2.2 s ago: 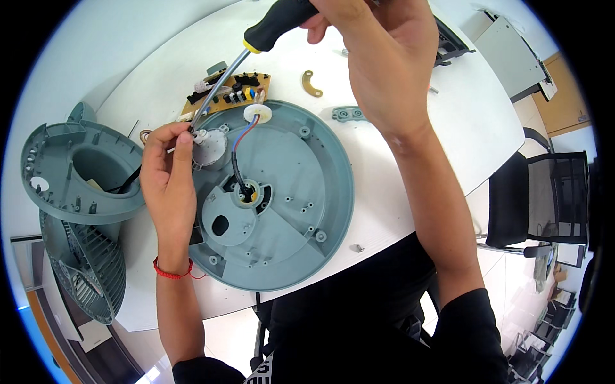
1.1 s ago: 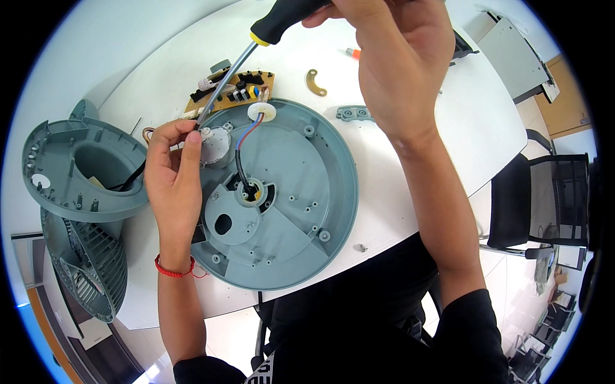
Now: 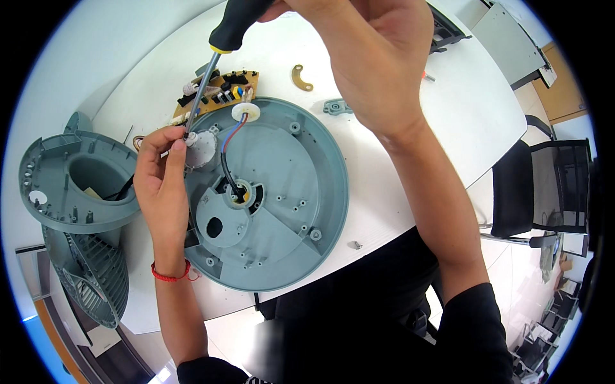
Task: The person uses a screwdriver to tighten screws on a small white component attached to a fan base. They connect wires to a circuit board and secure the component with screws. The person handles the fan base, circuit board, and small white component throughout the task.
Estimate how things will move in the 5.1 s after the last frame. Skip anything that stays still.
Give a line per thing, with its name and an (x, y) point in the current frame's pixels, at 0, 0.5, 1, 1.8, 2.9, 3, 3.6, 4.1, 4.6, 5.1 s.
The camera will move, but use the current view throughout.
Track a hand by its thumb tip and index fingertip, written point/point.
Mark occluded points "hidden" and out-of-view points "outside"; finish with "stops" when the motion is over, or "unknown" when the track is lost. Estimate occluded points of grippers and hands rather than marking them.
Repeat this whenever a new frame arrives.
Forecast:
black and yellow screwdriver: (222, 45) (226, 42) (239, 11) (140, 40) (118, 63) (111, 70) (114, 72) (105, 81) (113, 78) (120, 73)
small round white motor: (200, 150) (207, 147) (213, 143) (215, 145) (215, 144) (215, 145) (213, 144) (217, 145) (219, 154) (215, 156)
left hand: (178, 140)/(179, 128) (192, 145)/(184, 129) (204, 142)/(194, 128) (199, 142)/(198, 131) (200, 140)/(197, 130) (200, 141)/(197, 131) (199, 141)/(196, 132) (200, 140)/(200, 129) (197, 141)/(201, 132) (201, 151)/(202, 137)

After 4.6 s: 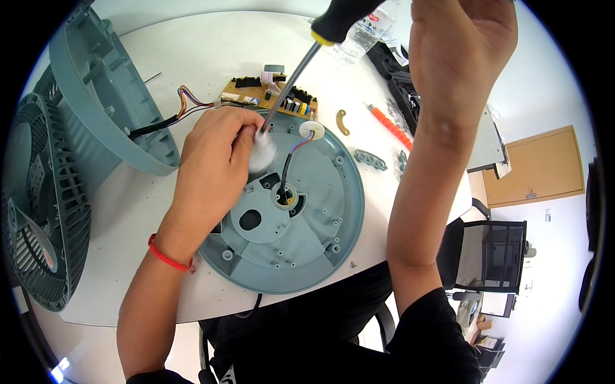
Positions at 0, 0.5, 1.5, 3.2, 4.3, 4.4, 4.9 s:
black and yellow screwdriver: (324, 36) (315, 35) (319, 47) (305, 36) (312, 35) (313, 34) (318, 36)
left hand: (248, 129)/(253, 122) (252, 140)/(257, 128) (261, 138)/(249, 133) (262, 138)/(251, 131) (265, 138)/(253, 131) stops

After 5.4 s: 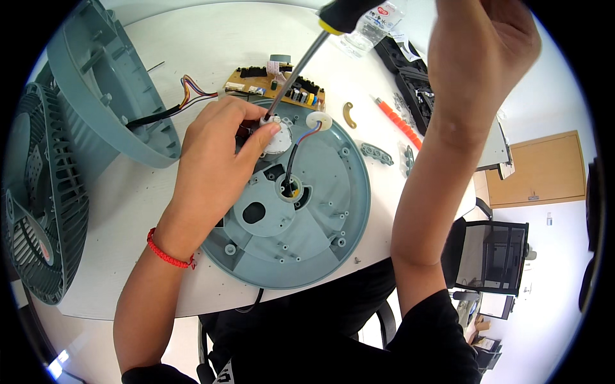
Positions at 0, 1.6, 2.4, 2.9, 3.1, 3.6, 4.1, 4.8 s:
black and yellow screwdriver: (332, 25) (343, 26) (335, 26) (327, 23) (324, 22) (320, 15) (333, 27) (323, 18)

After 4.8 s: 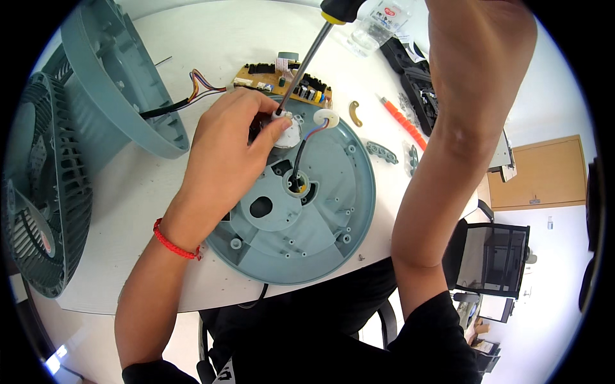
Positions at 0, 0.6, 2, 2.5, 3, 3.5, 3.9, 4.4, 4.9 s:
black and yellow screwdriver: (334, 16) (487, 36) (376, 110) (386, 100) (415, 96) (395, 105) (398, 223) (389, 241) (397, 250)
round grey-green fan base plate: (290, 189) (290, 189) (290, 189) (290, 189) (290, 189) (290, 189) (290, 189) (293, 176) (303, 179)
curved brass link: (354, 114) (354, 114) (354, 111) (363, 103) (380, 86) (372, 107) stops
left hand: (279, 121)/(269, 113) (280, 121)/(275, 95) unknown

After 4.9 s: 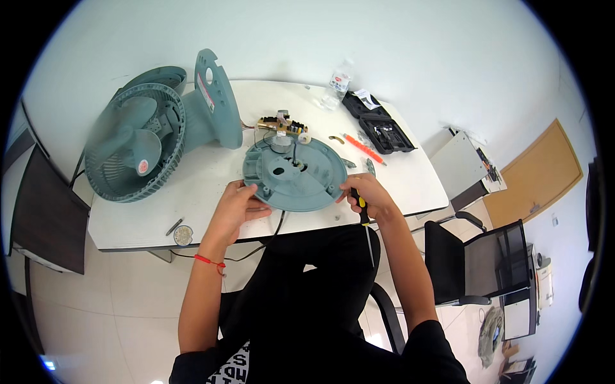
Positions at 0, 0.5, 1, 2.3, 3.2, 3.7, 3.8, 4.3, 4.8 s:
black and yellow screwdriver: (365, 219) (373, 210) (366, 218) (366, 156) (320, 126) (342, 133) (343, 135) (372, 160) (339, 114)
small round white motor: (281, 142) (281, 142) (281, 142) (278, 143) (280, 141) (283, 141) (282, 142) (283, 133) (276, 125)
curved brass link: (337, 138) (337, 138) (337, 138) (334, 141) (300, 117) (324, 126) (326, 127) (354, 153) (316, 101)
left hand: (254, 185)/(253, 185) (264, 197)/(270, 182) (272, 198)/(268, 177) (279, 148)/(258, 120) (284, 149)/(260, 123) (285, 153)/(268, 121) (283, 153)/(267, 121) (288, 145)/(273, 114) (280, 138)/(269, 112)
right hand: (343, 185)/(344, 192) (352, 181)/(358, 186) (347, 184)/(355, 190) (338, 147)/(341, 144) (304, 121)/(308, 119) (328, 133)/(335, 131) (331, 134)/(338, 133) (360, 163)/(364, 164) (321, 108)/(325, 105)

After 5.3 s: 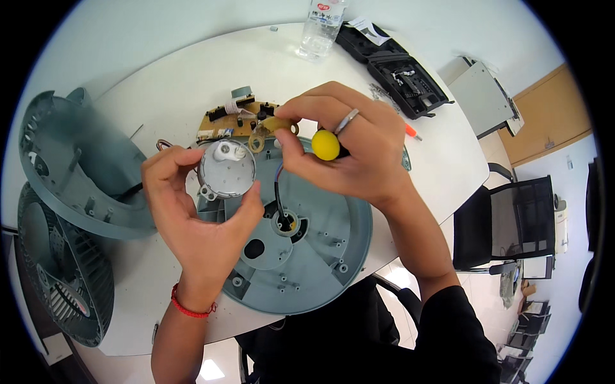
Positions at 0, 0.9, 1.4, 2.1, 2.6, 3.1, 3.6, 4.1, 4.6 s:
black and yellow screwdriver: (332, 146) (314, 148) (311, 148) (303, 150) (304, 145) (299, 145) (291, 149) (287, 153) (286, 153)
curved brass link: (270, 127) (252, 137) (252, 139) (250, 135) (252, 134) (254, 137) (251, 138) stops
right hand: (288, 134)/(290, 119) (276, 145)/(270, 125) (273, 149)/(277, 133) (270, 147)/(280, 141) (274, 145)/(275, 135) (272, 147)/(272, 133) (275, 155)/(273, 139) (272, 153)/(269, 137) (271, 155)/(268, 138)

